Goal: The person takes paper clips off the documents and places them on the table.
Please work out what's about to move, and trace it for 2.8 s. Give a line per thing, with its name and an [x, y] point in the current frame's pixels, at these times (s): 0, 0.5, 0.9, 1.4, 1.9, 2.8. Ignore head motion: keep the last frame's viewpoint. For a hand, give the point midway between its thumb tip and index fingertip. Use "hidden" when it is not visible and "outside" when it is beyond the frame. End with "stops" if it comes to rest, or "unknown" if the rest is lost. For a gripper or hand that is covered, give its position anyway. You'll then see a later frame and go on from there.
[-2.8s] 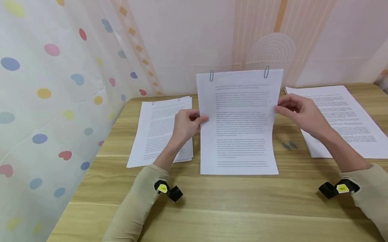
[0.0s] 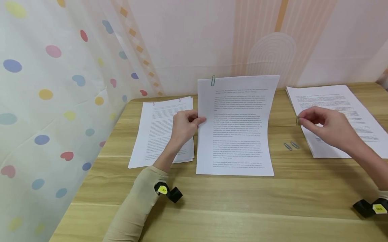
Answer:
green paper clip: [298, 121] [298, 138] [300, 149] [300, 153] stops
right hand: [289, 121] [289, 138] [291, 148] [292, 149] [288, 132] [255, 98]

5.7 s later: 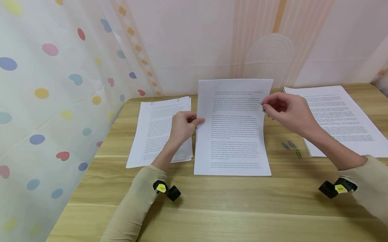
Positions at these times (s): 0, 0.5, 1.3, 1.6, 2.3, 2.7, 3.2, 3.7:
white printed document: [232, 128] [232, 127] [232, 127] [232, 127] [232, 127] [233, 126] [237, 125] [240, 121]
green paper clip: [263, 107] [278, 131] [286, 149] [289, 152] stops
right hand: [253, 107] [267, 129] [277, 148] [279, 151] [280, 139] [269, 119] [263, 115] [263, 110]

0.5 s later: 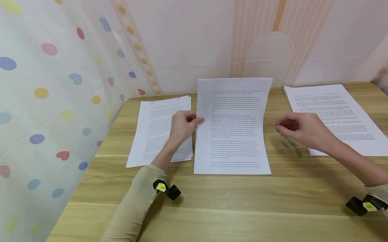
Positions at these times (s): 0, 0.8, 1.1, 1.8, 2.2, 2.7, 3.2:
white printed document: [232, 126] [232, 126] [231, 126] [232, 126] [233, 125] [236, 124] [239, 121]
green paper clip: [278, 130] [286, 148] [288, 151] stops
right hand: [267, 128] [277, 147] [278, 150] [279, 138] [269, 118] [263, 114] [263, 109]

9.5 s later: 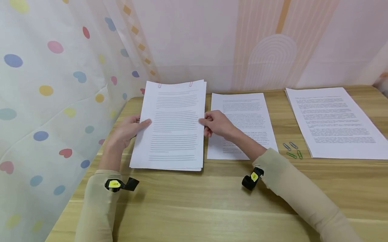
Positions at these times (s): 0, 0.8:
white printed document: [172, 126] [199, 120]
red paper clip: [191, 84] [213, 70]
red paper clip: [159, 85] [174, 73]
left hand: [143, 119] [167, 121]
right hand: [193, 124] [224, 118]

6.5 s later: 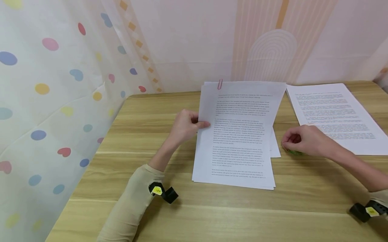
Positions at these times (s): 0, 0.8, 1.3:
right hand: [273, 146] [282, 116] [275, 96]

